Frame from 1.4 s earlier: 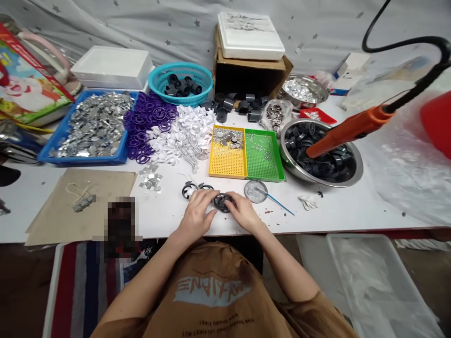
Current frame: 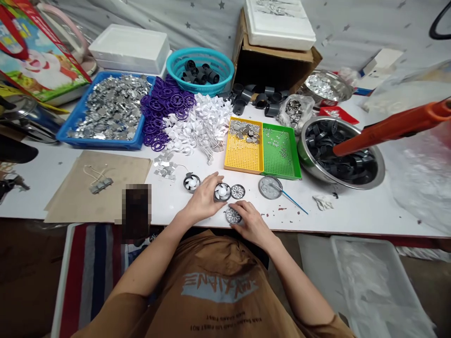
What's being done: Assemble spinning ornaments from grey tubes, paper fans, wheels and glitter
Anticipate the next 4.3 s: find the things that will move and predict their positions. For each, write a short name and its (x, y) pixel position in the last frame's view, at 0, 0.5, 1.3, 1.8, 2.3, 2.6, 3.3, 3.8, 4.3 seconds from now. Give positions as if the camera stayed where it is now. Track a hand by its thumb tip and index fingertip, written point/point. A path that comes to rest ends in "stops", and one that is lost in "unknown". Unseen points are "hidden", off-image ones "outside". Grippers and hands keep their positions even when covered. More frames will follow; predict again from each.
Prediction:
black ring housing with white fan: (223, 192) (221, 208) (221, 213) (222, 215) (225, 217) (230, 215) (220, 218) (212, 212) (212, 205)
grey tube cap with wheel grille: (233, 214) (236, 212) (228, 212) (230, 215) (231, 215) (229, 207) (222, 214) (213, 207) (214, 202)
left hand: (224, 201)/(225, 183) (224, 219)/(224, 194) (223, 219)/(229, 203) (220, 219)/(231, 203) (227, 225)/(235, 203) (229, 218)/(227, 198) (222, 226)/(223, 206) (128, 248)/(132, 228) (153, 224)/(154, 209)
right hand: (234, 223)/(229, 205) (233, 221)/(237, 201) (223, 224)/(228, 202) (222, 229)/(229, 198) (227, 226)/(229, 197) (231, 219)/(232, 195) (224, 223)/(220, 202) (212, 219)/(212, 198) (214, 215)/(212, 192)

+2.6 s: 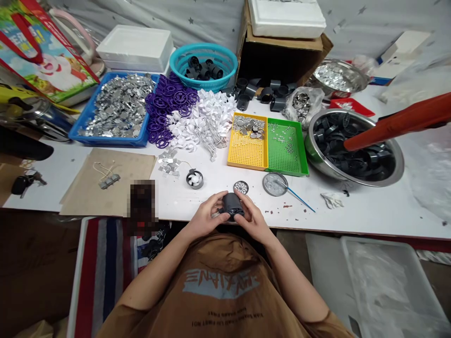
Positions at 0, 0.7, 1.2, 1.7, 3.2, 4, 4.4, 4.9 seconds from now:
black ring housing with white fan: (231, 211) (222, 214) (214, 208) (214, 201) (201, 196) (200, 198) (184, 202) (184, 202)
grey tube cap with wheel grille: (231, 203) (224, 210) (216, 203) (216, 198) (201, 194) (200, 195) (184, 200) (184, 200)
left hand: (230, 214)/(229, 194) (224, 221)/(225, 201) (133, 241)/(137, 222) (156, 218)/(157, 204) (155, 216)/(156, 212) (208, 213)/(212, 212) (130, 218)/(138, 209) (124, 211)/(137, 195)
right hand: (233, 215)/(234, 191) (225, 218)/(222, 198) (214, 215)/(214, 194) (215, 211)/(214, 188) (240, 204)/(240, 196) (236, 195)/(243, 178) (236, 196)/(241, 181) (235, 196)/(240, 182)

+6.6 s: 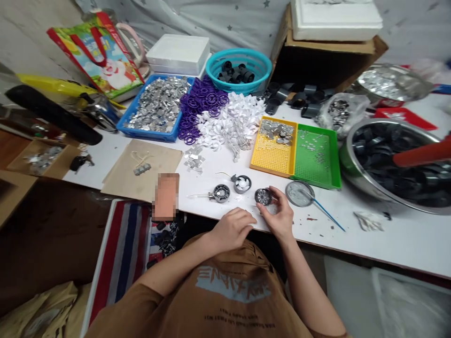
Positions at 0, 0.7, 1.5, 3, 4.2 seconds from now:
black ring housing with white fan: (242, 184) (249, 192) (249, 201) (251, 196) (257, 203)
grey tube cap with wheel grille: (264, 197) (269, 204) (252, 200) (258, 212) (267, 207)
left hand: (248, 223)/(255, 222) (248, 200)/(253, 182) (253, 206)/(248, 201) (253, 213)/(261, 205) (259, 214)/(262, 196)
right hand: (259, 204)/(271, 188) (264, 212)/(273, 192) (254, 218)/(264, 196) (255, 225)/(267, 197) (262, 215)/(272, 199)

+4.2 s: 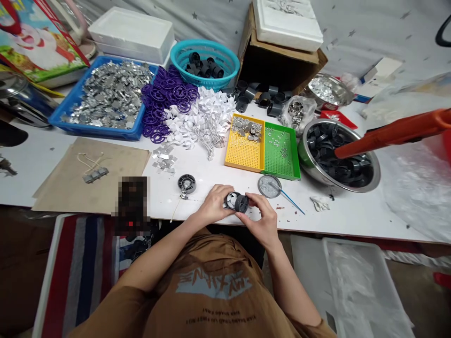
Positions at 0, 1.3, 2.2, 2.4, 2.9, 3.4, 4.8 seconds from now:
black ring housing with white fan: (187, 185) (187, 185) (187, 185) (206, 188) stops
black ring housing with white fan: (232, 200) (235, 210) (231, 197) (227, 194) stops
grey tube cap with wheel grille: (187, 183) (187, 183) (187, 183) (206, 186) stops
grey tube cap with wheel grille: (241, 203) (237, 201) (231, 195) (227, 192) stops
small white fan piece: hidden hidden hidden hidden (185, 142) (226, 177) (186, 141)
left hand: (234, 209)/(236, 192) (234, 220)/(234, 193) (197, 194)/(196, 174) (206, 192)/(210, 173) (191, 146)/(191, 147) (229, 177)/(226, 179) (192, 148)/(194, 138)
right hand: (238, 211)/(245, 194) (240, 210)/(239, 192) (231, 205)/(226, 187) (236, 201)/(222, 183) (242, 177)/(238, 170) (228, 184)/(228, 173) (224, 176)/(222, 159)

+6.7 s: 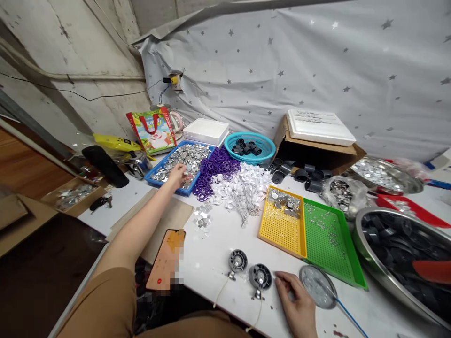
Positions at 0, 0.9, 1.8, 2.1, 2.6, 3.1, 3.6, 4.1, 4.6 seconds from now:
small shiny silver disc: hidden (263, 269) (260, 279) stops
small shiny silver disc: hidden (234, 295) hidden hidden (240, 282) (245, 276) (236, 262) stops
left hand: (186, 166)/(186, 167) (242, 298)/(246, 291) (247, 308)/(257, 289) (248, 310)/(257, 289) (243, 293)/(244, 265) (237, 285)/(235, 251) (240, 275)/(233, 253) (239, 272)/(233, 254) (239, 272)/(233, 250)
right hand: (275, 283)/(274, 279) (264, 270)/(263, 266) (262, 273)/(259, 276) (259, 274)/(257, 274) (262, 271)/(264, 261) (248, 274)/(243, 268) (240, 260)/(234, 256) stops

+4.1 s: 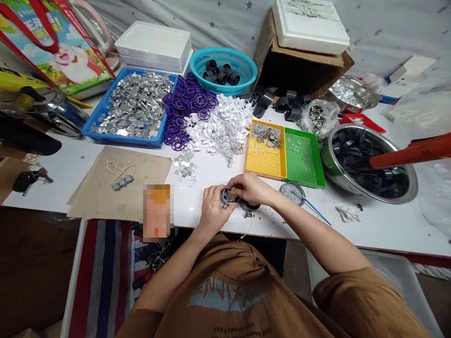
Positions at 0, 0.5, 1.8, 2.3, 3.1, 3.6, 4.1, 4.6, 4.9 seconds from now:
black ring housing with white fan: (249, 204) (249, 204) (249, 204) (250, 201) (261, 200) stops
grey tube cap with wheel grille: (249, 202) (249, 202) (249, 202) (251, 199) (262, 199) stops
thin blue brush: (315, 209) (315, 209) (315, 209) (315, 209) (317, 211) (328, 209) (333, 213) (334, 213) (328, 211)
small shiny silver disc: (252, 201) (252, 201) (252, 201) (254, 200) (265, 200) stops
left hand: (234, 201)/(227, 189) (234, 201)/(227, 186) (237, 199)/(234, 182) (262, 217)/(257, 196) (271, 211)/(275, 188) (271, 208)/(269, 187) stops
right hand: (233, 192)/(226, 191) (235, 191)/(227, 191) (319, 232)/(317, 229) (334, 223)/(335, 219) (329, 221)/(324, 221) (331, 213)/(326, 207) (338, 216)/(332, 212) (340, 216)/(334, 213) (337, 213)/(330, 211)

